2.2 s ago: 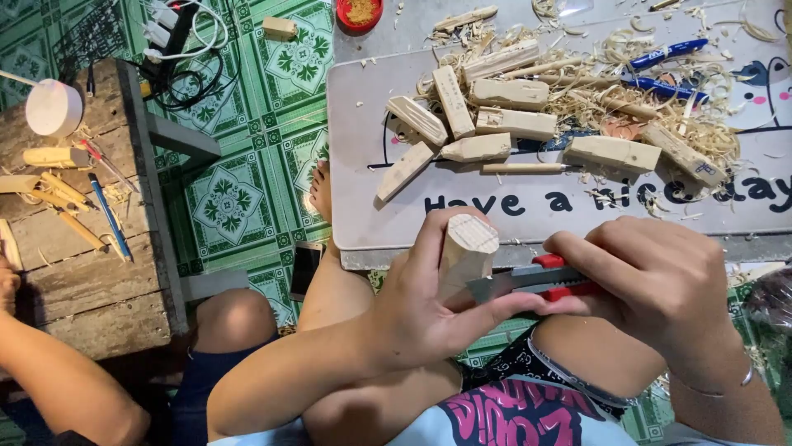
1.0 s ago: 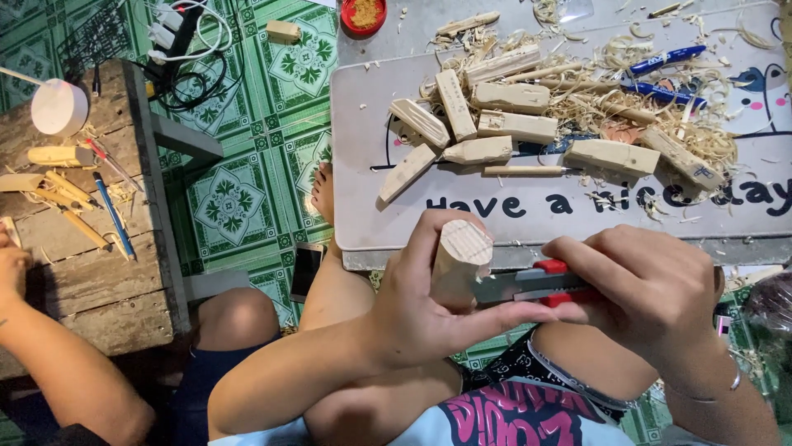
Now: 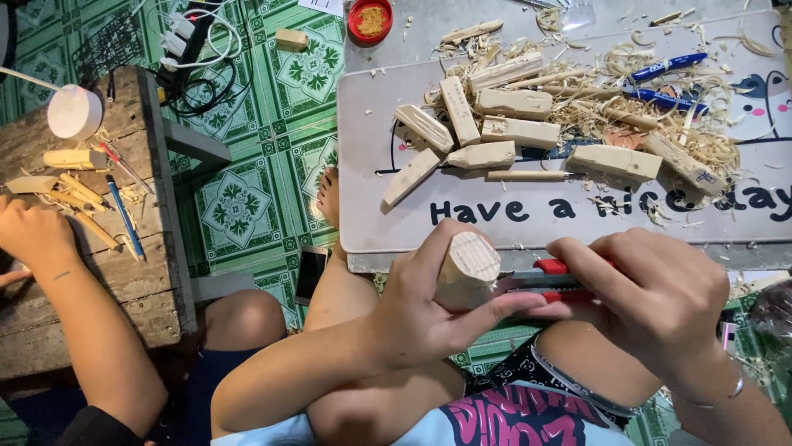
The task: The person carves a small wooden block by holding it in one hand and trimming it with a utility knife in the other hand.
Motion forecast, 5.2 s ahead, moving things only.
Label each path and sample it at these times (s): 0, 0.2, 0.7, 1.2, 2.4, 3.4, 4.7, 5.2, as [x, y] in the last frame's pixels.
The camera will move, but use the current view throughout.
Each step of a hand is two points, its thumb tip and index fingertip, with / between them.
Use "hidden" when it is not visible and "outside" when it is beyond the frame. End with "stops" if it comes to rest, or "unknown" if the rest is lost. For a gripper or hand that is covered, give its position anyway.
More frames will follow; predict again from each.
small faceted wooden block: [468, 270] [464, 271] [466, 261] [469, 273] [469, 281] [469, 275] [463, 287] [473, 288]
red utility knife: [559, 280] [559, 283] [554, 292] [556, 304] [566, 290] [563, 300] [574, 291] [610, 302]
left hand: [522, 302]/[489, 250] [526, 303]/[481, 264] [528, 329]/[487, 232] [519, 335]/[493, 244] [515, 314]/[484, 259] [525, 331]/[493, 241] [520, 326]/[475, 276] [519, 381]/[503, 260]
right hand: [539, 289]/[558, 246] [542, 284]/[562, 247] [542, 310]/[554, 257] [544, 313]/[557, 264] [545, 292]/[569, 253] [553, 318]/[564, 264] [538, 301]/[571, 252] [572, 321]/[596, 251]

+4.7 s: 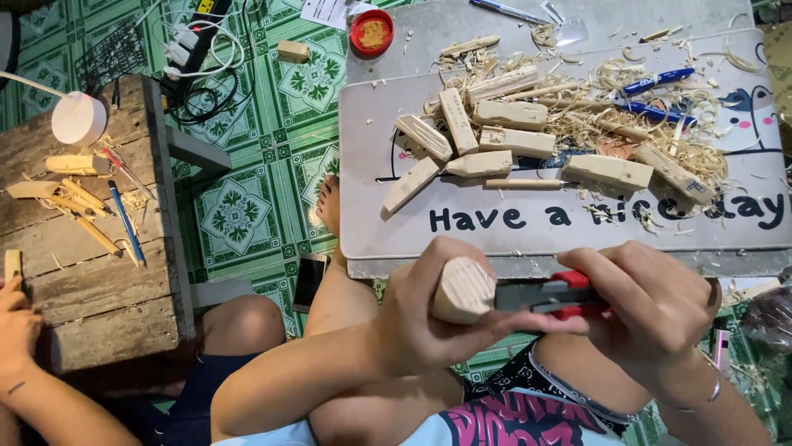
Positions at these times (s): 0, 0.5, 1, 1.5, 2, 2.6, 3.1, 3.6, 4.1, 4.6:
red utility knife: [572, 295] [606, 305] [555, 330] [557, 321] [562, 310] [589, 270] [562, 310] [566, 302] [565, 304] [556, 307]
left hand: [520, 328]/[475, 279] [519, 382]/[504, 264] [522, 370]/[522, 268] [516, 344]/[515, 261] [528, 334]/[505, 269] [527, 344]/[487, 257] [520, 338]/[496, 254] [525, 328]/[489, 261] [531, 352]/[490, 250] [524, 338]/[493, 245]
right hand: [537, 304]/[569, 257] [570, 325]/[594, 256] [549, 348]/[563, 283] [549, 341]/[568, 272] [550, 321]/[576, 268] [554, 283]/[588, 224] [552, 320]/[562, 264] [549, 297]/[572, 258] [543, 322]/[563, 260] [542, 324]/[554, 267]

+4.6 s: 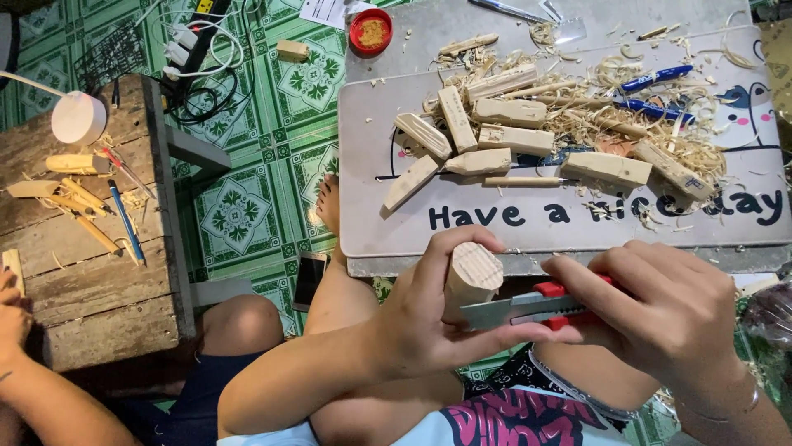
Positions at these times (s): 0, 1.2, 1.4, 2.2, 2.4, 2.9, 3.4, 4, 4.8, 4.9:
red utility knife: [554, 305] [551, 292] [547, 288] [554, 307] [555, 308] [558, 304] [564, 301] [594, 288] [562, 302] [560, 301]
left hand: [523, 334]/[492, 242] [523, 317]/[481, 249] [522, 310]/[473, 249] [518, 341]/[481, 250] [521, 340]/[482, 249] [523, 331]/[488, 255] [524, 328]/[481, 265] [524, 339]/[480, 218] [519, 332]/[491, 248] [520, 333]/[488, 253]
right hand: [541, 321]/[553, 264] [527, 299]/[551, 248] [530, 291]/[548, 244] [541, 324]/[552, 267] [548, 319]/[555, 264] [558, 291]/[561, 259] [569, 273]/[569, 255] [561, 306]/[590, 244] [547, 315]/[566, 260] [546, 307]/[565, 259]

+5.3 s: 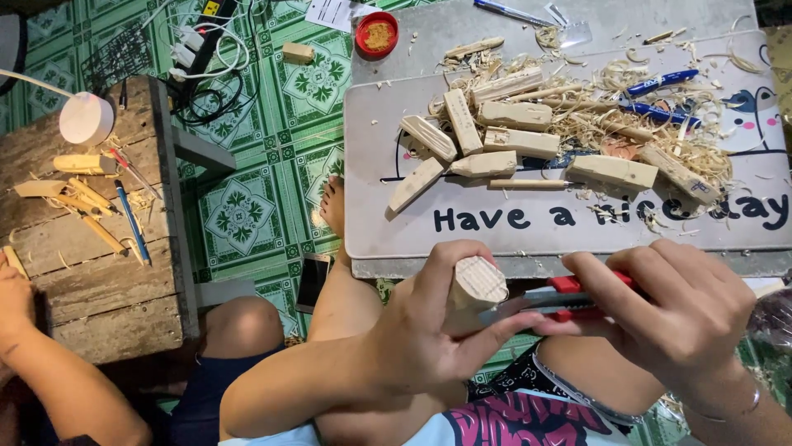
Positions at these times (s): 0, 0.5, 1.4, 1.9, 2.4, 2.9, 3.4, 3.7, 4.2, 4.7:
small faceted wooden block: [474, 291] [468, 273] [472, 271] [462, 273] [455, 271] [457, 278] [457, 282] [455, 282] [455, 277] [457, 288]
red utility knife: [569, 299] [575, 285] [556, 296] [556, 291] [537, 279] [546, 298] [540, 305] [539, 303] [550, 304] [569, 300]
left hand: [521, 320]/[487, 255] [536, 332]/[488, 237] [526, 320]/[500, 244] [526, 306]/[484, 257] [522, 320]/[487, 251] [515, 335]/[498, 246] [505, 340]/[503, 258] [509, 341]/[497, 259] [509, 339]/[494, 248] [512, 364]/[496, 262]
right hand: [545, 305]/[572, 259] [541, 306]/[567, 244] [541, 310]/[557, 254] [533, 297]/[562, 249] [555, 316]/[542, 226] [548, 355]/[571, 308] [550, 363]/[576, 319] [544, 356]/[580, 314] [548, 356]/[583, 319] [568, 337]/[590, 267]

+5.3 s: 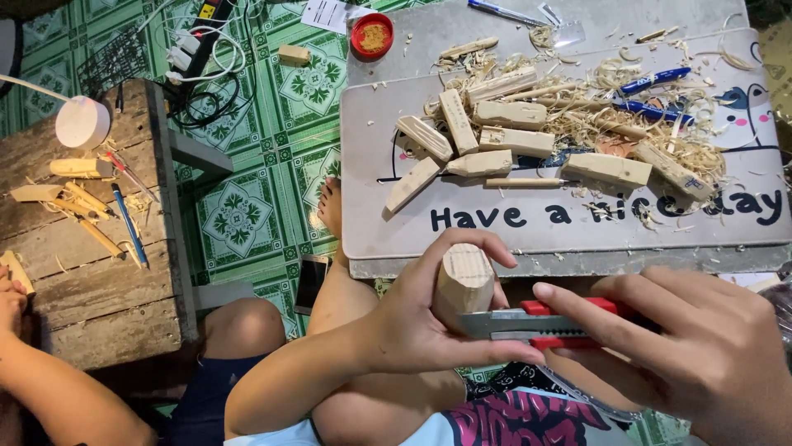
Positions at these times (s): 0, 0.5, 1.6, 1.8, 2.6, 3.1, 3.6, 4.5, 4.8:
small faceted wooden block: [463, 284] [471, 281] [482, 262] [485, 262] [485, 248] [485, 250] [464, 249] stops
red utility knife: [551, 325] [553, 311] [547, 303] [549, 305] [546, 290] [547, 287] [545, 274] [538, 287] [541, 274]
left hand: [516, 363]/[504, 258] [520, 336]/[508, 251] [529, 339]/[512, 220] [528, 337]/[510, 215] [520, 315]/[506, 209] [527, 314]/[511, 216] [524, 294]/[485, 207] [526, 309]/[495, 215] [523, 290]/[486, 222]
right hand: [562, 352]/[546, 296] [579, 329]/[562, 279] [552, 318]/[550, 266] [560, 321]/[551, 269] [555, 295]/[545, 253] [545, 295]/[552, 252] [536, 275]/[551, 239] [546, 290]/[542, 248] [537, 277]/[544, 238]

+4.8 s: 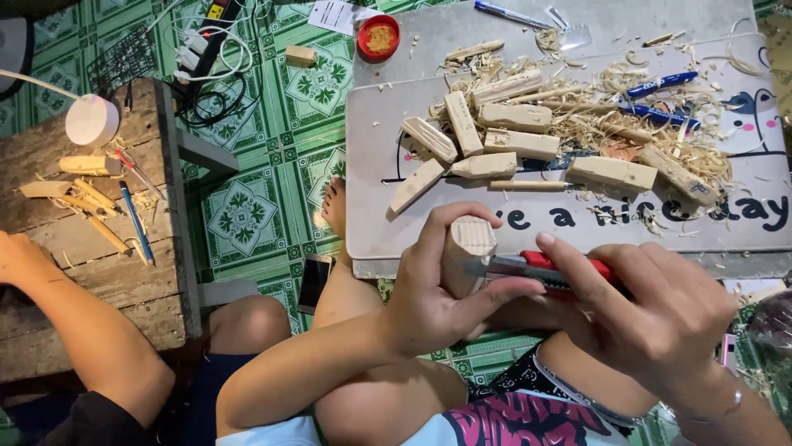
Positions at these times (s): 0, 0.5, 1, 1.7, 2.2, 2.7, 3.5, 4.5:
small faceted wooden block: [468, 254] [467, 262] [469, 253] [461, 267] [467, 272] [487, 282] [483, 290] [497, 283]
red utility knife: [544, 274] [550, 293] [551, 284] [550, 289] [628, 281] [584, 306] [557, 319] [565, 327]
left hand: [526, 289]/[490, 220] [535, 333]/[484, 217] [527, 324]/[488, 204] [520, 307]/[479, 229] [499, 330]/[470, 243] [499, 345]/[506, 237] [498, 341]/[517, 216] [515, 364]/[537, 242]
right hand: [540, 277]/[548, 238] [545, 309]/[546, 263] [549, 296]/[548, 247] [536, 284]/[552, 253] [609, 288]/[631, 226] [569, 322]/[575, 261] [548, 333]/[552, 279] [564, 335]/[563, 288]

